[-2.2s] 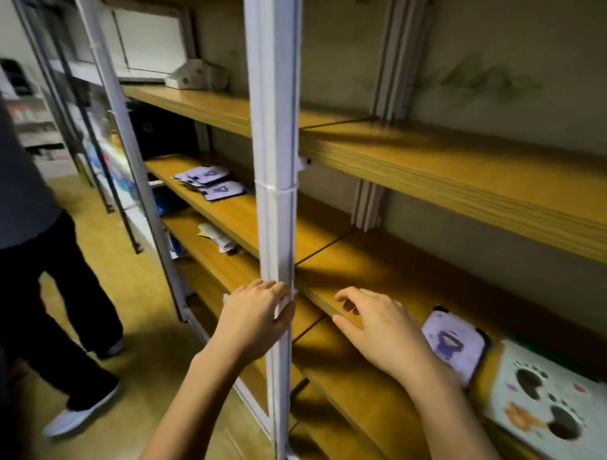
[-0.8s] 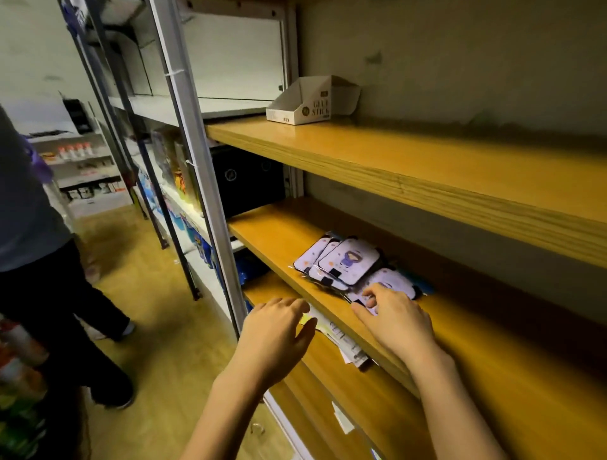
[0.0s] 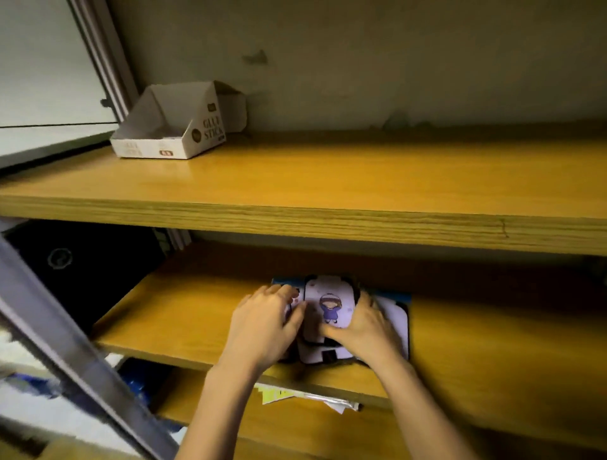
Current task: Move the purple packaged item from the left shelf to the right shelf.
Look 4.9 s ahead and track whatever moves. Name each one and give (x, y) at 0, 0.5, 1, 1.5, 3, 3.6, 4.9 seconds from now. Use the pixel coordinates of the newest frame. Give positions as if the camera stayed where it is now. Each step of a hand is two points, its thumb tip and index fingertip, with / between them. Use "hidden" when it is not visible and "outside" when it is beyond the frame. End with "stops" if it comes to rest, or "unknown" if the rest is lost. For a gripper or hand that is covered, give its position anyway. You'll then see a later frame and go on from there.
purple cartoon-girl package: (329, 308) (372, 308) outside hidden outside outside hidden
left hand: (307, 295)/(300, 288) (327, 298)/(329, 290) (600, 401)/(578, 377) unknown
right hand: (313, 319)/(358, 284) (375, 305)/(389, 304) outside unknown

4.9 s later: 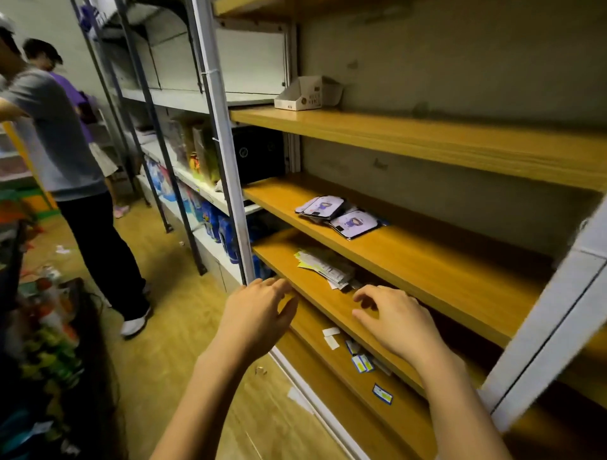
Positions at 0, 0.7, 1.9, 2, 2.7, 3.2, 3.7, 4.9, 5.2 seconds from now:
purple cartoon-girl package: (323, 206) (323, 206) (350, 213) (359, 224) outside outside outside outside outside
left hand: (301, 290)/(298, 283) (287, 206)/(288, 203) (338, 195)/(343, 199) (349, 204)/(354, 207) (493, 372)/(519, 375) outside outside outside (505, 367)/(478, 355)
right hand: (349, 303)/(349, 289) (316, 209)/(322, 205) (358, 210)/(354, 215) (366, 219)/(365, 226) outside outside outside outside (542, 384)/(536, 382)

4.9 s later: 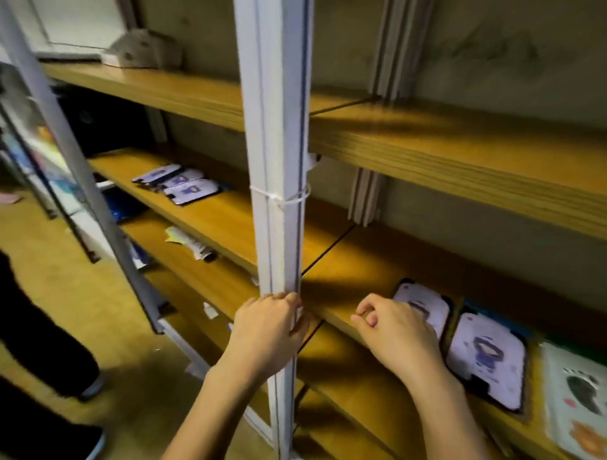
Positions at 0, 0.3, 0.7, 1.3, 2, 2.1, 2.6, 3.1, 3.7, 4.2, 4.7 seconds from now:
purple cartoon-girl package: (156, 175) (156, 175) (156, 175) (156, 175) (156, 175) (156, 175) (164, 172) (171, 190) (160, 315) outside (436, 395)
left hand: (316, 304)/(309, 295) (219, 298)/(212, 293) (80, 269)/(83, 266) (56, 231)/(66, 228) (102, 165)/(108, 166) (111, 160)/(119, 162) (128, 149)/(138, 151) (145, 167)/(156, 171) (155, 259)/(182, 262) (224, 342)/(253, 342) (398, 308)/(401, 312)
right hand: (349, 304)/(353, 299) (241, 307)/(248, 307) (121, 267)/(134, 263) (109, 222)/(124, 222) (156, 164)/(178, 172) (157, 163)/(181, 176) (164, 163)/(161, 170) (167, 185)/(152, 190) (133, 304)/(129, 324) outside (418, 386)/(442, 401)

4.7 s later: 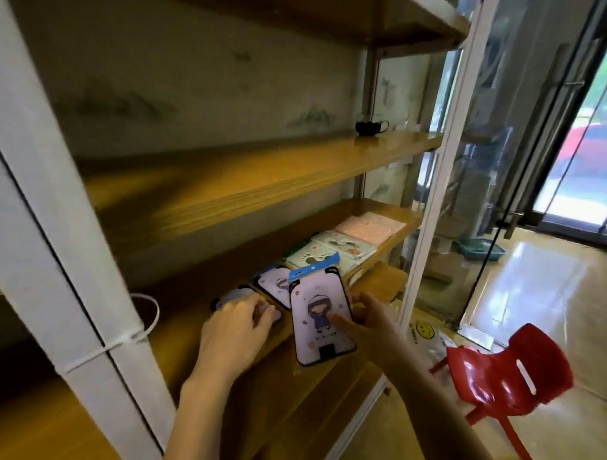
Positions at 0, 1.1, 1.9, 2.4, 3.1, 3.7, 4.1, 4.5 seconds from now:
purple cartoon-girl package: (320, 313) (243, 309) stops
left hand: (274, 301)/(270, 304) (249, 334)/(225, 335) outside unknown
right hand: (327, 311)/(337, 302) (259, 325)/(250, 318) outside unknown

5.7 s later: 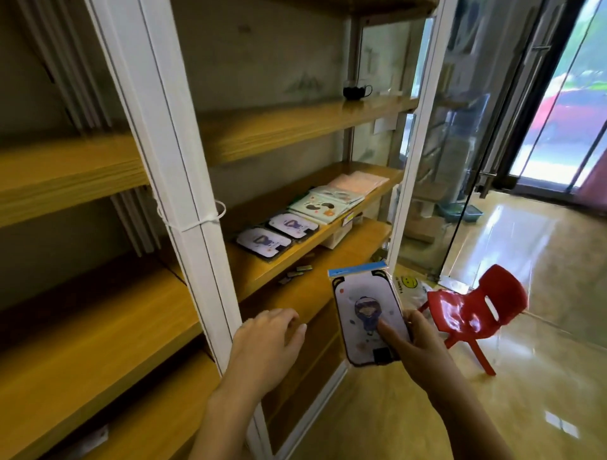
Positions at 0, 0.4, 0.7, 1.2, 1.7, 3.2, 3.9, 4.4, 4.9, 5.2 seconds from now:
purple cartoon-girl package: (368, 315) (353, 251) (321, 225) (291, 223) stops
left hand: (311, 319)/(307, 309) (317, 246)/(312, 246) (296, 223)/(292, 225) (281, 217)/(273, 218) (289, 236)/(273, 239) outside unknown
right hand: (378, 322)/(382, 315) (359, 250)/(364, 247) (326, 220)/(331, 218) (299, 213)/(304, 204) (294, 232)/(280, 229) outside outside outside outside outside

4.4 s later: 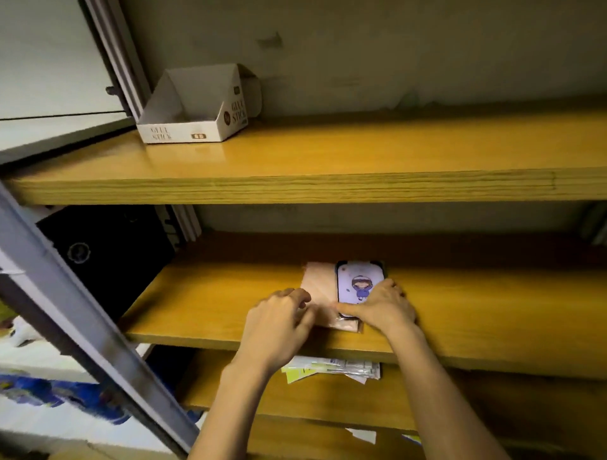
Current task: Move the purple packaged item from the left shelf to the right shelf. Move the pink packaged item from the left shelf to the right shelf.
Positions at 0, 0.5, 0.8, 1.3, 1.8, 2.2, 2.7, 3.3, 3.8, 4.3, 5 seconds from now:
purple cartoon-girl package: (360, 286) (420, 311) (549, 350) outside outside outside outside outside outside hidden hidden
left hand: (319, 297)/(315, 289) (367, 304)/(368, 300) (475, 335)/(472, 325) outside outside outside outside outside outside outside outside
right hand: (333, 302)/(388, 282) (427, 308)/(445, 309) (565, 348)/(585, 351) outside unknown

